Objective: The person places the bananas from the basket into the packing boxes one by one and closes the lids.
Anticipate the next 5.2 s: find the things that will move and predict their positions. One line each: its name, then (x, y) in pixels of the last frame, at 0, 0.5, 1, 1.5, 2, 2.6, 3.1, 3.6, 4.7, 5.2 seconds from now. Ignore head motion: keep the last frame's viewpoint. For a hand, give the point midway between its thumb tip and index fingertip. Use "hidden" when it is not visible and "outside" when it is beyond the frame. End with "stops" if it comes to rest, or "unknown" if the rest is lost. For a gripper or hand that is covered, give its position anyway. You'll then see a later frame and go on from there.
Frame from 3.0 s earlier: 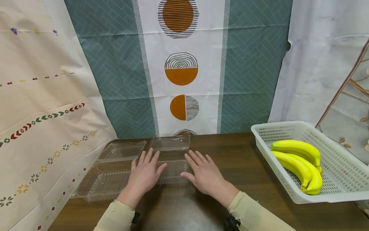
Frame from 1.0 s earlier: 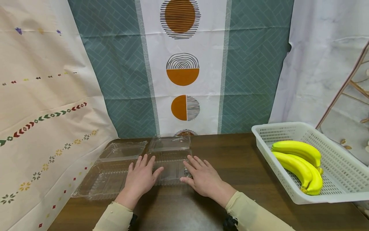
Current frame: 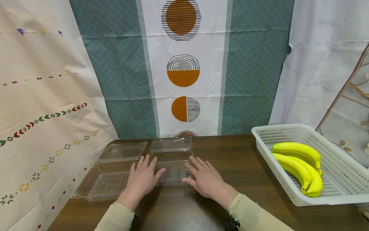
clear plastic clamshell box: (171, 160) (173, 160) (176, 160) (180, 160) (184, 159) (189, 159) (193, 159) (197, 159) hidden (207, 159)
left hand: (158, 165) (161, 165) (163, 165) (167, 165) (171, 165) (175, 164) (180, 164) unknown
right hand: (183, 173) (185, 172) (188, 172) (193, 172) (197, 171) (203, 171) (208, 171) (212, 171) unknown

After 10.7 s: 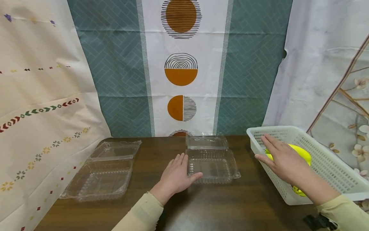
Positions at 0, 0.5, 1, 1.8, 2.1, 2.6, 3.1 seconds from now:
right hand: (258, 148) (269, 146) (277, 147) (287, 152) (288, 153) (288, 158) (289, 161)

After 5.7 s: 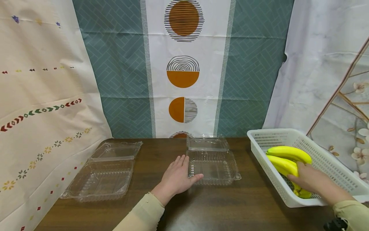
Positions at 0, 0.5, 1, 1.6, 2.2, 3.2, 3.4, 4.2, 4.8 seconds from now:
yellow banana bunch: hidden hidden (293, 163) (291, 156) (289, 149) (272, 142) (267, 141) (246, 141) (236, 141)

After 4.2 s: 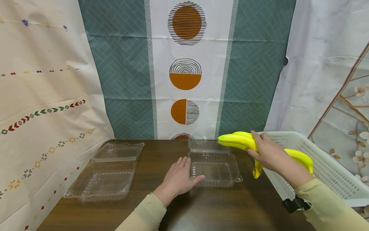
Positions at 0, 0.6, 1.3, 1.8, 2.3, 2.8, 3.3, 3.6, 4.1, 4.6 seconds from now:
yellow banana bunch: (247, 142) (237, 143) (230, 145) (224, 146) (221, 148) (219, 150) (218, 152) stops
right hand: (248, 141) (238, 142) (229, 143) (224, 145) (220, 147) (218, 148) (215, 150) stops

